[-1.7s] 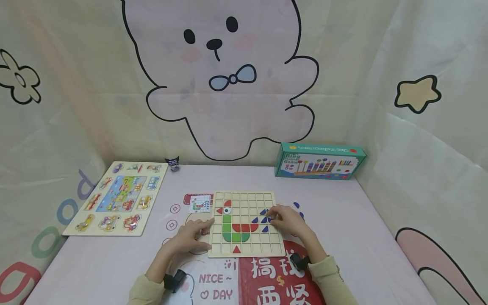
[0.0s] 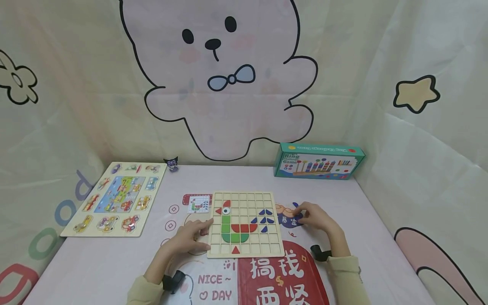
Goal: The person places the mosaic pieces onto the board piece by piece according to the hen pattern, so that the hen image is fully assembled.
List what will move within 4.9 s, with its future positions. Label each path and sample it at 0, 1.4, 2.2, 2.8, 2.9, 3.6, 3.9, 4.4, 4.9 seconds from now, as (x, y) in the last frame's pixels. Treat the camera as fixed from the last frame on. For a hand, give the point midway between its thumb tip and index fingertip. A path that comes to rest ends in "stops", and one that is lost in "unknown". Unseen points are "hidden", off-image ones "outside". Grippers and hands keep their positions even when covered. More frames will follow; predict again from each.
blue half-round mosaic piece: (300, 215) (290, 217) (272, 227) stops
right hand: (300, 219) (292, 222) (277, 230) (276, 230) (276, 231) (276, 231) (282, 225) (290, 213) (296, 209)

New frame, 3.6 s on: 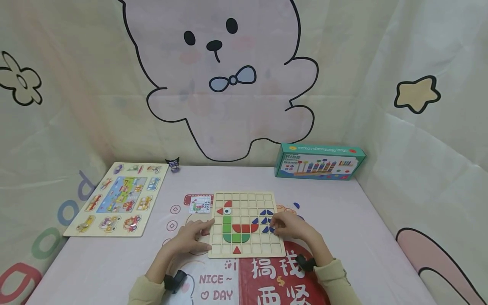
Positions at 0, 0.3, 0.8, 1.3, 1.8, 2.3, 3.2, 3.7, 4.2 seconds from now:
blue half-round mosaic piece: (297, 205) (297, 205) (297, 205) (297, 206) (299, 205) (297, 208) (288, 219) (284, 228) hidden
right hand: (277, 231) (283, 225) (291, 213) (297, 210) (303, 208) (302, 210) (292, 223) (288, 232) unknown

